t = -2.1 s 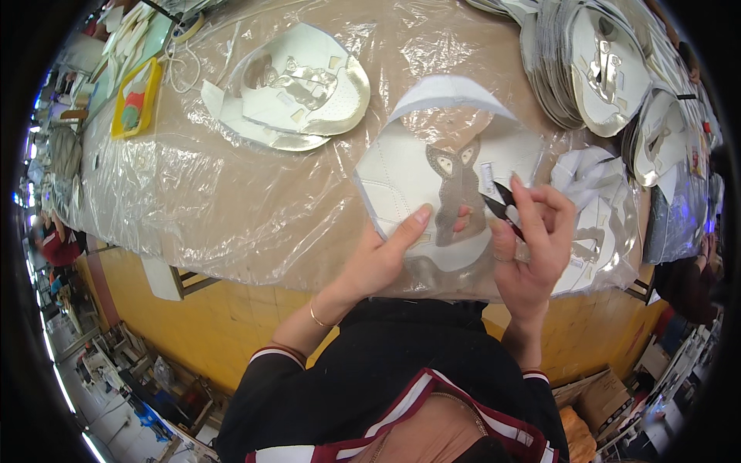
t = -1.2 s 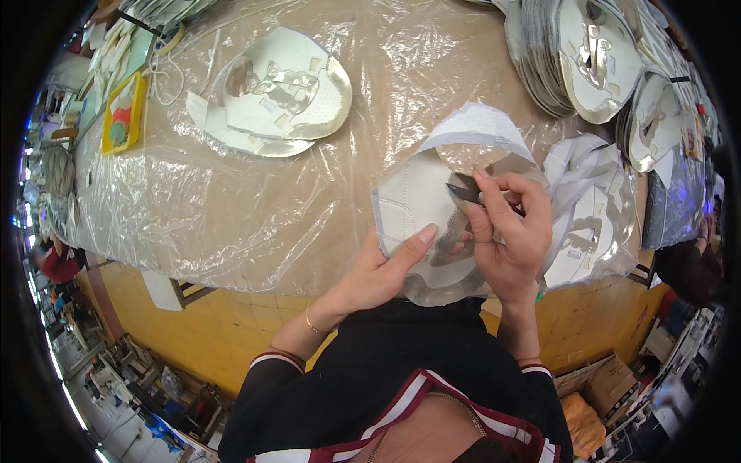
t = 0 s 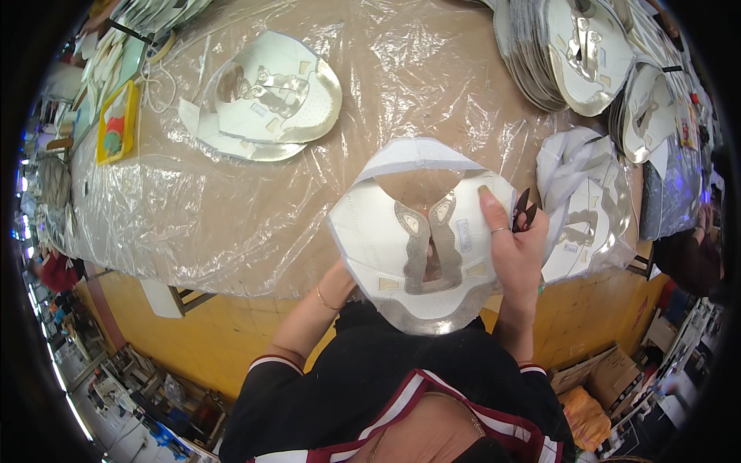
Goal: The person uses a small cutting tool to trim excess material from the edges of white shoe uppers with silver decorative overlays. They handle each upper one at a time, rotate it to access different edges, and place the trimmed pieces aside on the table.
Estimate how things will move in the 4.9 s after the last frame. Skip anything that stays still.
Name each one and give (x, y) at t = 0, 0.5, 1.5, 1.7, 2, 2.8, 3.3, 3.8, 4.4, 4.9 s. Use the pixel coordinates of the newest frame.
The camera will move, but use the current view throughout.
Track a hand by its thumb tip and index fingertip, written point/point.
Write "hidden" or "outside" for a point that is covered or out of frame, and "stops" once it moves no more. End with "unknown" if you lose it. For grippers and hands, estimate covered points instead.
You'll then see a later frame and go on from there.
black thread snips: (523, 212) (495, 228) (486, 204) (532, 231) (550, 225) hidden hidden hidden hidden hidden
white shoe upper with silver overlay: (426, 237) (421, 234) (420, 233) (406, 211) (462, 168) (497, 178) (520, 213) (510, 217) (501, 213) (493, 205)
left hand: (420, 240)/(431, 210) (448, 220)/(442, 203) (438, 223)/(438, 203) (401, 189)/(411, 162) (384, 171)/(436, 159) (458, 240)/(457, 207) (447, 260)/(452, 230) (447, 271)/(455, 239) (443, 267)/(449, 236) (442, 259)/(445, 226)
right hand: (485, 195)/(477, 197) (484, 235)/(504, 186) (486, 222)/(497, 188) (507, 215)/(522, 180) (521, 209)/(516, 189) (491, 214)/(450, 204) (514, 226)/(471, 209) (530, 230)/(484, 213) (525, 229)/(486, 217) (540, 227)/(494, 206)

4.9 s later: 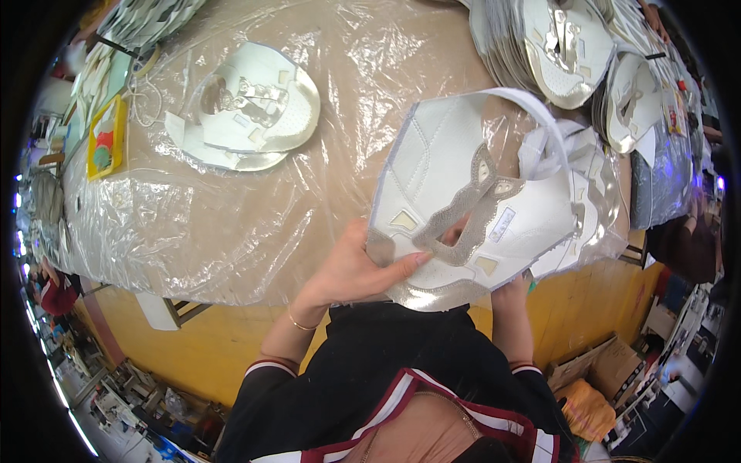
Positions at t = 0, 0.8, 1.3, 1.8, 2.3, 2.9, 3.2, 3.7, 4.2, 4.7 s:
black thread snips: hidden hidden (547, 249) (457, 218) (452, 219) (509, 189) (465, 190) (476, 219) (463, 241) (466, 248)
white shoe upper with silver overlay: (475, 203) (411, 259) (395, 253) (377, 275) (384, 275) (390, 219) (406, 234) (417, 258) (419, 267) (423, 268)
left hand: (424, 259)/(426, 226) (395, 203)/(406, 174) (395, 187)/(406, 176) (407, 229)/(413, 215) (413, 233)/(419, 220) (374, 169)/(378, 160) (373, 197)/(368, 164) (410, 227)/(430, 190) (412, 232)/(441, 203) (415, 232)/(439, 202)
right hand: (524, 222)/(477, 204) (495, 260)/(467, 222) (526, 261)/(537, 214) (467, 235)/(454, 197) (458, 231)/(448, 205) (472, 198)/(493, 151) (446, 191)/(453, 162) (455, 247)/(467, 199) (460, 257)/(463, 224) (455, 256)/(462, 232)

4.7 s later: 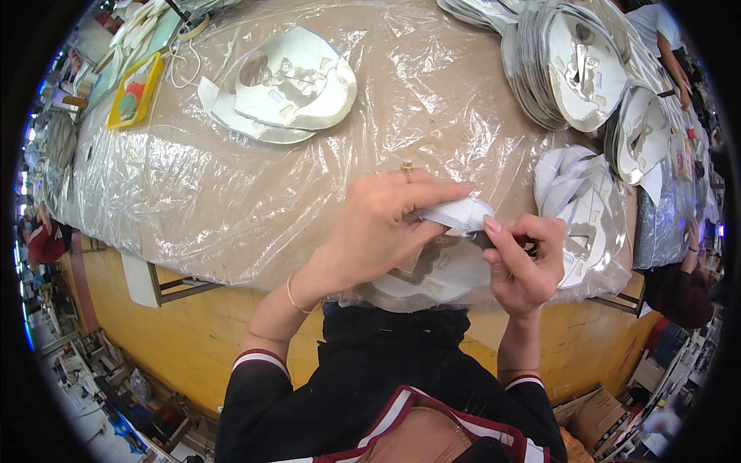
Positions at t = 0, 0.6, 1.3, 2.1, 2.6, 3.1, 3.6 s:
black thread snips: (484, 240) (484, 228) (493, 228) (461, 198) (483, 194) (487, 195) (504, 254)
white shoe upper with silver overlay: (438, 257) (406, 226) (430, 257) (438, 237) (437, 238) (435, 237) (420, 248)
left hand: (433, 220)/(463, 189) (416, 147)/(419, 158) (425, 209)/(431, 203) (429, 203)/(443, 194) (423, 205)/(435, 201) (418, 208)/(432, 206) (379, 246)/(401, 218)
right hand: (470, 250)/(482, 220) (457, 224)/(457, 225) (476, 216)/(483, 216) (452, 216)/(469, 186) (487, 213)/(493, 182) (490, 213)/(493, 189) (471, 251)/(485, 226)

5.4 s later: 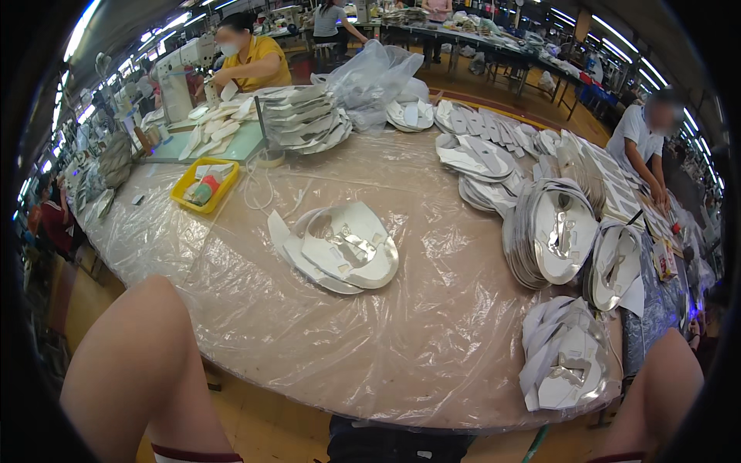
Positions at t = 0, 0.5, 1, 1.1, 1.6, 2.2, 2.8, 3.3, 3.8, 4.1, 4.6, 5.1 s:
black thread snips: hidden hidden (390, 245) (390, 243) (498, 358) (444, 329) (435, 320) (476, 340) (472, 343) (475, 347) (483, 345) (493, 332)
white shoe upper with silver overlay: (350, 243) (350, 243) (348, 242) (346, 239) (439, 367) (429, 366) (431, 362) (437, 364) (431, 367) (429, 371) (435, 370) (448, 356)
right hand: (617, 324)/(629, 309) (664, 313)/(681, 285) (385, 253)/(394, 243) (384, 249)/(391, 243) (483, 359)/(486, 350) (446, 340)/(451, 321) (438, 330)/(439, 315) (473, 344)/(480, 329) (465, 351)/(473, 332) (463, 352)/(472, 333) (467, 346)/(478, 331) (476, 333)/(490, 323)

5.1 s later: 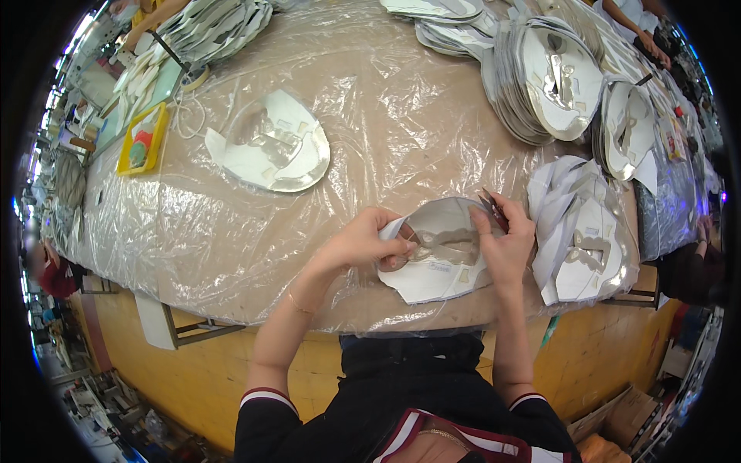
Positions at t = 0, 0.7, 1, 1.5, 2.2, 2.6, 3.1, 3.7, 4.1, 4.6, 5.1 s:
black thread snips: (493, 208) (424, 235) (426, 233) (453, 245) (521, 200) (467, 223) (467, 239) (474, 264) (472, 276) (472, 285) (474, 287)
white shoe upper with silver overlay: (440, 249) (440, 243) (441, 243) (445, 252) (429, 246) (414, 264) (414, 280) (417, 289) (419, 293) (416, 300) (413, 301)
left hand: (416, 246)/(414, 244) (408, 240)/(407, 244) (406, 239)/(407, 243) (412, 254)/(413, 257) (442, 205)/(436, 168) (438, 229)/(445, 225) (439, 251)/(442, 250) (441, 278)/(448, 270) (438, 288)/(448, 279) (437, 296)/(442, 286) (436, 294)/(445, 285)
right hand: (472, 211)/(487, 196) (433, 249)/(430, 228) (436, 242)/(436, 221) (426, 249)/(433, 247) (507, 195)/(524, 175) (465, 236)/(470, 211) (467, 251)/(470, 225) (478, 273)/(472, 251) (477, 281)/(469, 266) (477, 294)/(464, 279) (477, 293)/(468, 278)

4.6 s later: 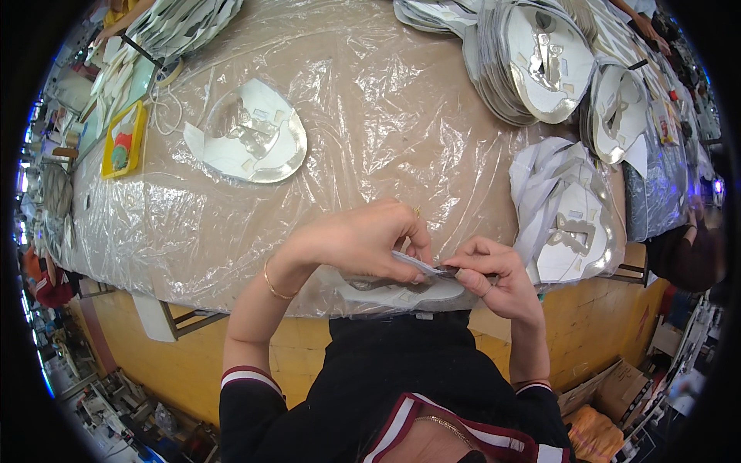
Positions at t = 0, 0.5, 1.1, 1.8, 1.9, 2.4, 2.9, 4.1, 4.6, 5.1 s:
black thread snips: (452, 271) (454, 273) (449, 270) (440, 267) (436, 270) (443, 264) (442, 272) (494, 230) (451, 219) (472, 212)
white shoe upper with silver overlay: (396, 287) (394, 288) (393, 290) (395, 294) (396, 294) (395, 292) (395, 294) (433, 247) (432, 264) (441, 240)
left hand: (417, 283)/(421, 272) (416, 280)/(425, 271) (419, 282)/(432, 257) (422, 279)/(454, 213) (423, 278)/(452, 218) (420, 277)/(416, 263) (417, 273)/(407, 259) (413, 206)/(417, 194) (426, 232)/(433, 220) (421, 211)/(431, 204)
right hand: (456, 279)/(443, 264) (457, 279)/(447, 264) (453, 280)/(443, 262) (449, 276)/(441, 261) (449, 273)/(441, 257) (453, 274)/(446, 252) (447, 277)/(441, 261) (479, 236)/(499, 207) (450, 233)/(458, 202) (468, 220)/(479, 193)

